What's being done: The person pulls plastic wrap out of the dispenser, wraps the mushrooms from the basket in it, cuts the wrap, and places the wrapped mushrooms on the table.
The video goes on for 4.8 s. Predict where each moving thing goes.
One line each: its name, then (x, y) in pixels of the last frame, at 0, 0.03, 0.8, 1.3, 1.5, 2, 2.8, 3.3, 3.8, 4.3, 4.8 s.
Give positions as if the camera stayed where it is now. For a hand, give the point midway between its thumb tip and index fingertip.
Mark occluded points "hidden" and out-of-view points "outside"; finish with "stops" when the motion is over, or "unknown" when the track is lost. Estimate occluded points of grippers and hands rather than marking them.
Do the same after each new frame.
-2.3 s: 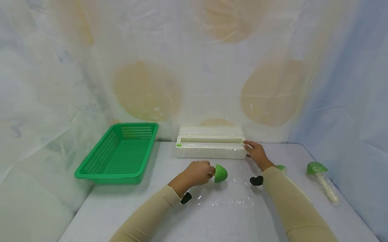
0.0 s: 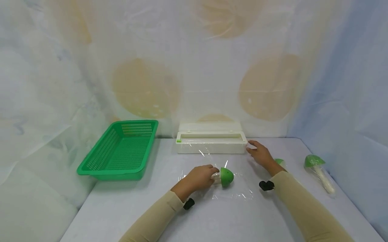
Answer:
green-capped toy mushroom: (219, 177) (219, 177) (217, 177) (217, 177) (217, 177) (217, 177) (217, 177) (217, 177) (216, 173) (214, 170) (213, 169)
clear plastic wrap sheet: (217, 186) (217, 186) (217, 186) (213, 179) (213, 179) (215, 177) (215, 173) (214, 171) (214, 168) (212, 164) (211, 162)
left hand: (218, 176) (218, 176) (196, 193) (190, 202) (189, 201) (189, 197) (191, 188) (189, 185) (189, 177) (188, 172) (187, 171)
right hand: (251, 145) (251, 145) (245, 181) (247, 204) (249, 202) (247, 199) (244, 195) (244, 184) (240, 171) (239, 166) (239, 164)

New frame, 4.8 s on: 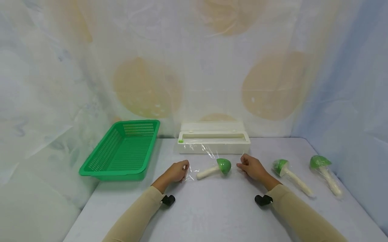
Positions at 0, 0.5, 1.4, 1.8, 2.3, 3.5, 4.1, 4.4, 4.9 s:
green-capped toy mushroom: (216, 169) (216, 168) (216, 164) (215, 155) (212, 156) (212, 154) (214, 154) (213, 156) (208, 159)
clear plastic wrap sheet: (213, 163) (214, 160) (213, 159) (212, 153) (211, 154) (210, 154) (211, 154) (210, 155) (207, 156)
left hand: (189, 172) (197, 174) (198, 173) (197, 163) (198, 162) (196, 160) (197, 159) (197, 158) (194, 156)
right hand: (242, 165) (240, 164) (235, 164) (233, 155) (227, 152) (223, 152) (225, 153) (225, 153) (216, 147)

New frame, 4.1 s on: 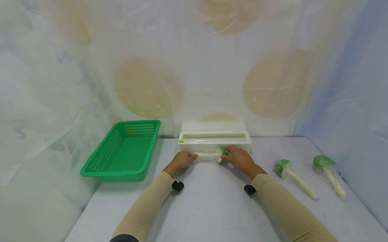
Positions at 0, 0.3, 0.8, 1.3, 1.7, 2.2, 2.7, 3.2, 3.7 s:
green-capped toy mushroom: (213, 156) (212, 159) (205, 163) (204, 151) stops
clear plastic wrap sheet: (212, 154) (211, 155) (208, 156) (229, 154) stops
left hand: (198, 159) (197, 159) (195, 156) (188, 141) (190, 143) stops
right hand: (226, 153) (226, 153) (217, 147) (196, 141) (185, 142) (184, 143) (187, 143) (189, 141) (198, 141)

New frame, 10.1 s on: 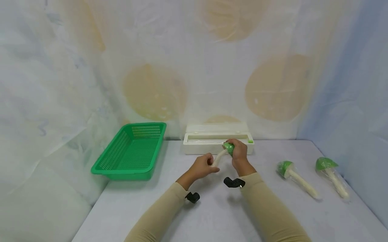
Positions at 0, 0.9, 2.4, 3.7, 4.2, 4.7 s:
green-capped toy mushroom: (222, 153) (224, 156) (215, 159) (221, 154) (227, 154) (247, 164)
clear plastic wrap sheet: (222, 153) (224, 156) (215, 159) (221, 154) (227, 154) (247, 164)
left hand: (220, 168) (219, 167) (219, 168) (219, 172) (222, 177) (213, 178)
right hand: (230, 140) (228, 140) (223, 146) (234, 137) (235, 144) (250, 151)

